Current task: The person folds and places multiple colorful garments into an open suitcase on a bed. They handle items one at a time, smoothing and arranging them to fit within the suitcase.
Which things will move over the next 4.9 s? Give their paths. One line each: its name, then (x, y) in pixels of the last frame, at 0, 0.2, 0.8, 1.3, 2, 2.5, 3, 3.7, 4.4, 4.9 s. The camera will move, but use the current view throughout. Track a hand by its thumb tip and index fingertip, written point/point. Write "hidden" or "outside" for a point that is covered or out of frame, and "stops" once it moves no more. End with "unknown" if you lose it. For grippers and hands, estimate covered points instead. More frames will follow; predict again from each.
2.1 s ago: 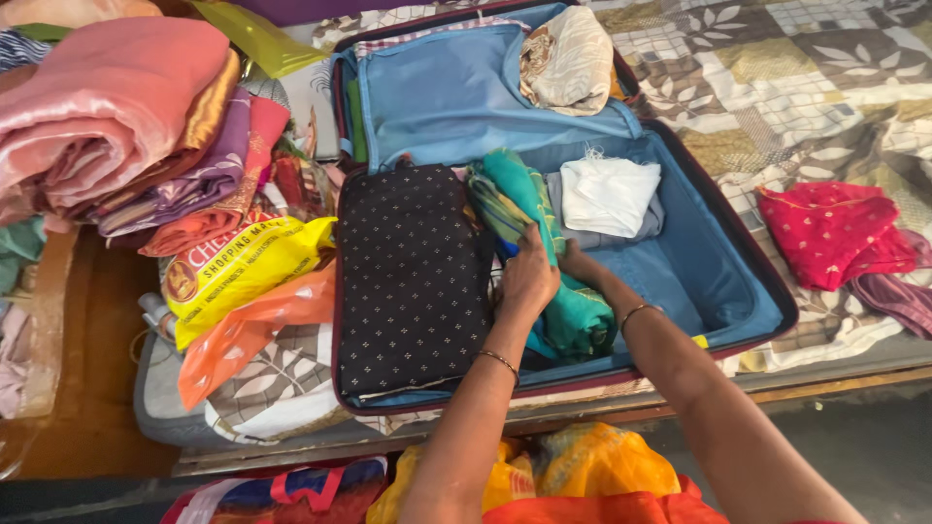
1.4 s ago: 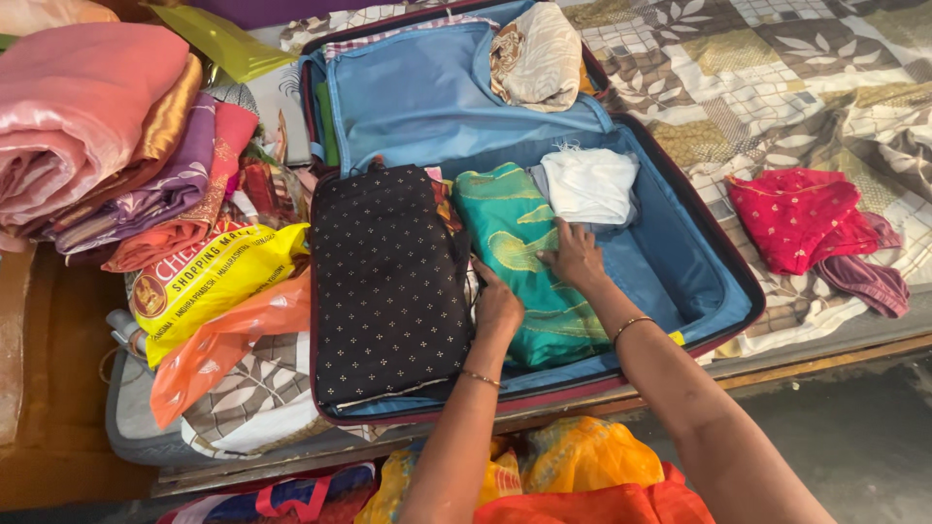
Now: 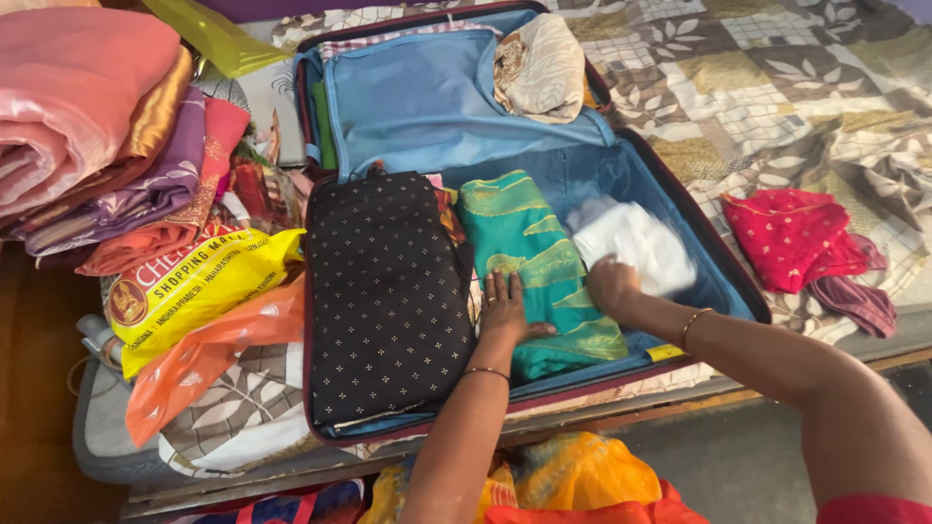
folded grey and white clothes bundle: (631, 247) (638, 267) (634, 271) (634, 271) (634, 271) (634, 271) (634, 271) (637, 270) (740, 188) (834, 257)
left hand: (555, 333)/(511, 270) (553, 339)/(518, 272) (558, 335)/(520, 282) (533, 358)/(543, 299) (552, 375)/(540, 358) (542, 369)/(530, 363) (521, 361)/(522, 355) (541, 359)/(529, 354) (539, 351)/(536, 349) (538, 348)/(535, 347)
right hand: (600, 280)/(610, 254) (599, 305)/(595, 283) (521, 292)/(515, 249) (494, 250)/(488, 222) (503, 322)/(500, 267) (519, 363)/(506, 307) (548, 376)/(538, 372) (634, 336)/(609, 267) (778, 206)/(775, 197) (807, 295)/(869, 309)

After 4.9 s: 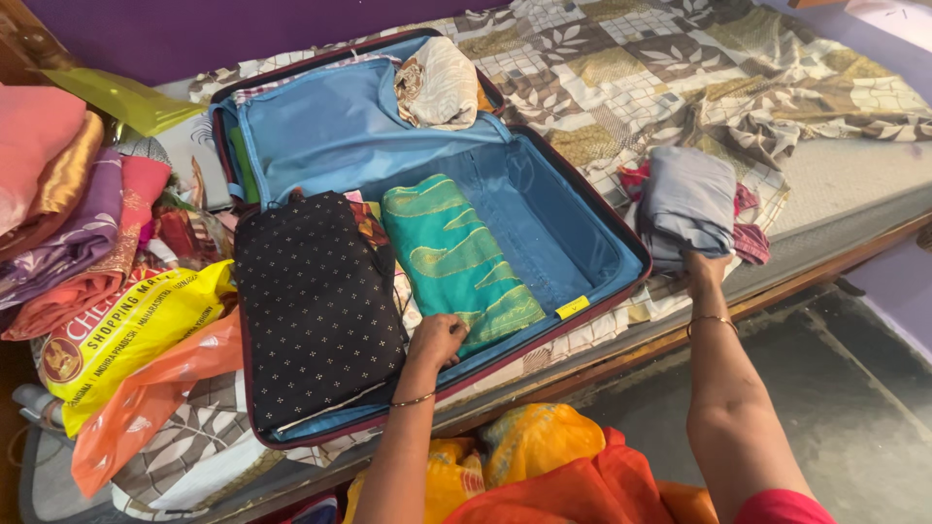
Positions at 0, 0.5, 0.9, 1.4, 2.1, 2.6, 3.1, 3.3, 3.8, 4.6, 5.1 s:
teal saree with gold pattern: (454, 262) (449, 266) (453, 263) (449, 263) (448, 245) (450, 235) stops
folded grey and white clothes bundle: (687, 204) (678, 214) (656, 223) stops
left hand: (466, 327)/(464, 328) (465, 323)/(460, 325) (465, 328)/(459, 326) (477, 334)/(471, 311) (403, 306)/(400, 310) (101, 516)/(89, 507) outside outside outside outside outside
right hand: (682, 240)/(732, 243) (619, 192)/(658, 163) (474, 285)/(490, 233) (471, 276)/(465, 248) (457, 305)/(450, 279) (453, 301)/(449, 276) (415, 294)/(418, 252) (381, 331)/(380, 289) (402, 318)/(397, 288) (455, 266)/(459, 266) (438, 292)/(436, 271)

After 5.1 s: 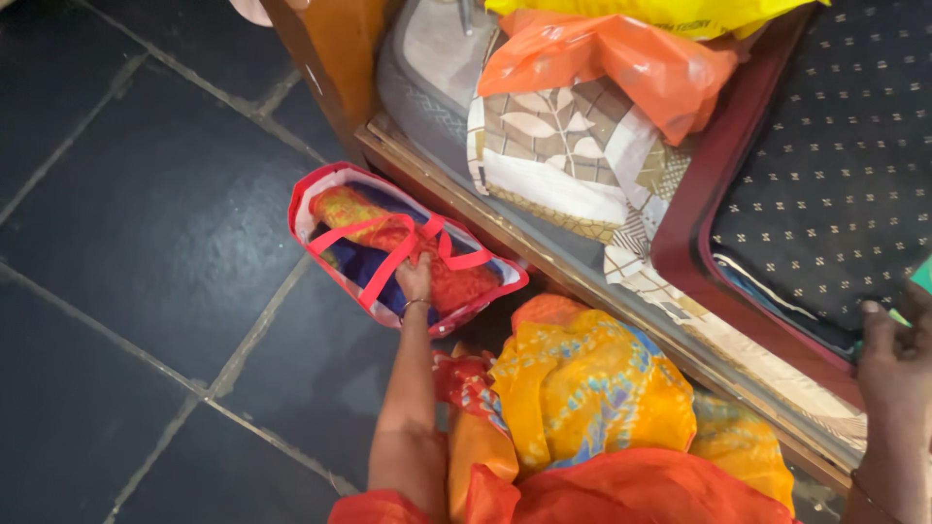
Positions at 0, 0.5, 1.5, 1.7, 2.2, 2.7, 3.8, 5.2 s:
blue and red patterned saree: (405, 255) (405, 263) (404, 263) (404, 263) (395, 261) (650, 271) outside outside
purple-blue blouse with red motifs: hidden hidden hidden hidden hidden hidden outside (894, 306)
left hand: (426, 250)/(412, 242) (422, 265)/(406, 267) (423, 261)/(417, 255) (421, 261)/(415, 254) (400, 259)/(371, 236) (589, 177)/(576, 88) (911, 462)/(893, 393) (839, 273)/(857, 249)
right hand: (871, 318)/(901, 300) (866, 315)/(898, 300) (866, 318)/(895, 305) (857, 316)/(885, 304) (837, 316)/(881, 294) (850, 329)/(901, 304) outside outside

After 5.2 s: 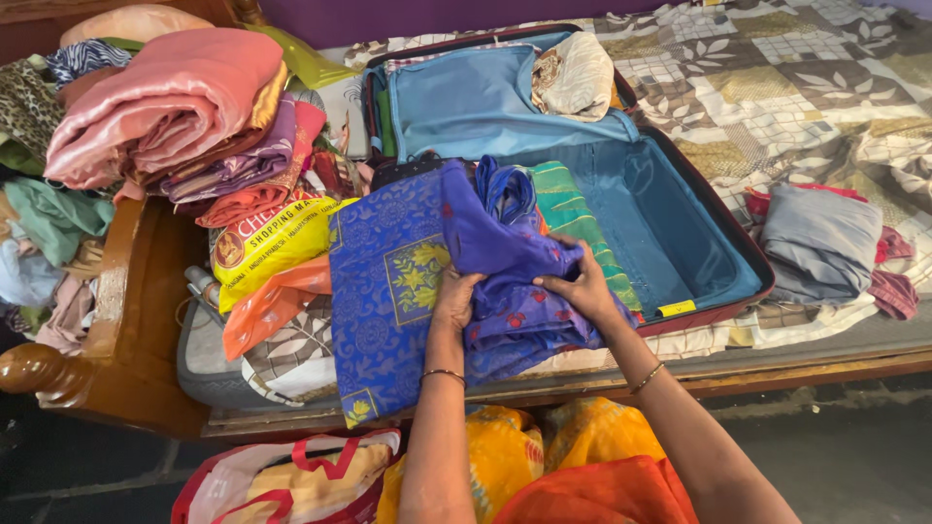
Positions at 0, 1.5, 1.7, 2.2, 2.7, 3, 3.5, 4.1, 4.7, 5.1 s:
purple-blue blouse with red motifs: (510, 269) (470, 255) (469, 254) (463, 251) (461, 254) (462, 256) (463, 256) (448, 272) (452, 281) (460, 275)
left hand: (487, 271)/(484, 254) (382, 268)/(422, 226) (380, 270)/(421, 227) (354, 289)/(397, 239) (391, 308)/(369, 301) (392, 313)/(373, 308) (384, 313)/(376, 322) (366, 337)/(347, 335) (385, 274)/(411, 294) (410, 309)/(391, 285)
right hand: (537, 283)/(556, 236) (551, 307)/(510, 301) (560, 275)/(534, 270) (490, 265)/(485, 239) (503, 250)/(523, 212) (507, 248)/(526, 220) (524, 247)/(535, 221) (441, 361)/(424, 298) (456, 317)/(453, 301) (463, 271)/(465, 277)

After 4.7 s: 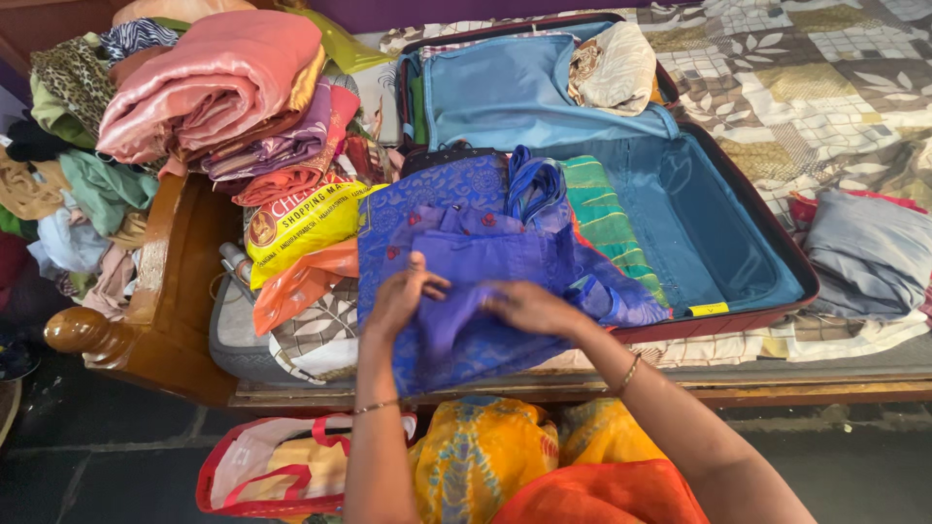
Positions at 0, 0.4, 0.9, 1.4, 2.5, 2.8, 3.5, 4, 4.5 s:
blue and red patterned saree: (451, 277) (451, 277) (451, 277) (451, 277) (526, 252) (512, 268) stops
purple-blue blouse with red motifs: (484, 269) (491, 264) (481, 261) (484, 232) (792, 144) (630, 185) (508, 241) (528, 231) (564, 241)
left hand: (418, 259)/(441, 281) (440, 295)/(422, 270) (434, 277)/(414, 259) (414, 260)/(391, 254) (672, 262)/(662, 251) (501, 228)/(527, 232) (443, 243)/(468, 240) (448, 240)/(487, 232) (460, 240)/(498, 238)
right hand: (486, 306)/(483, 290) (495, 260)/(495, 266) (457, 335)/(454, 272) (504, 241)/(500, 217) (826, 143)/(846, 113) (671, 166)/(661, 156) (526, 272)/(543, 214) (558, 241)/(556, 236) (601, 242)/(665, 210)

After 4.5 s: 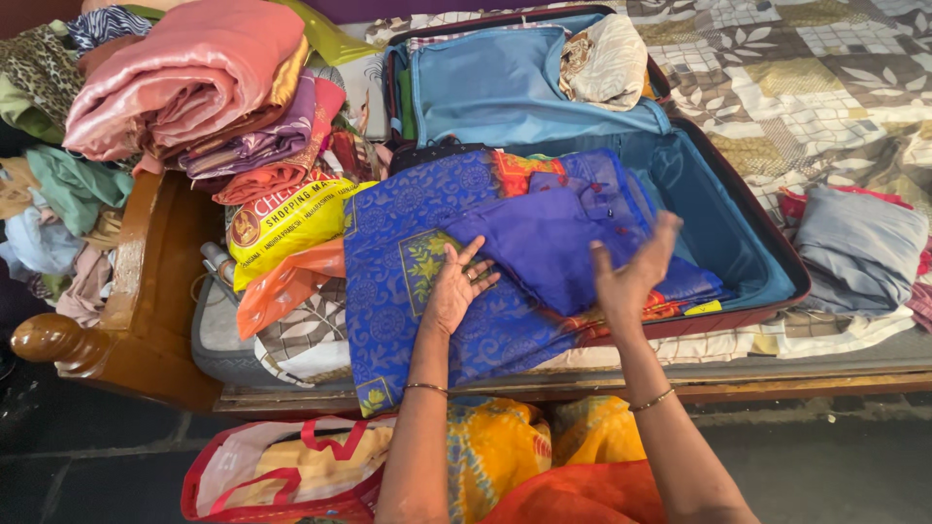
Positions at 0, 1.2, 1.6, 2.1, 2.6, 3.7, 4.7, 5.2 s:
blue and red patterned saree: (495, 284) (495, 284) (495, 284) (495, 284) (495, 284) (533, 251) (548, 248) (547, 234)
purple-blue blouse with red motifs: (553, 245) (539, 237) (476, 277) (471, 277) (434, 281) (419, 275) (429, 276) (429, 276)
left hand: (446, 244)/(485, 240) (375, 254)/(419, 227) (392, 262)/(407, 252) (415, 285)/(388, 240) (379, 284)/(327, 252) (566, 285)/(525, 254) (691, 305)/(653, 281) (578, 229)/(538, 222)
right hand: (590, 246)/(655, 215) (566, 155)/(550, 147) (496, 204)/(496, 200) (509, 242)/(505, 196) (483, 242)/(493, 217) (662, 262)/(705, 253) (692, 251)/(713, 213) (578, 329)/(563, 314)

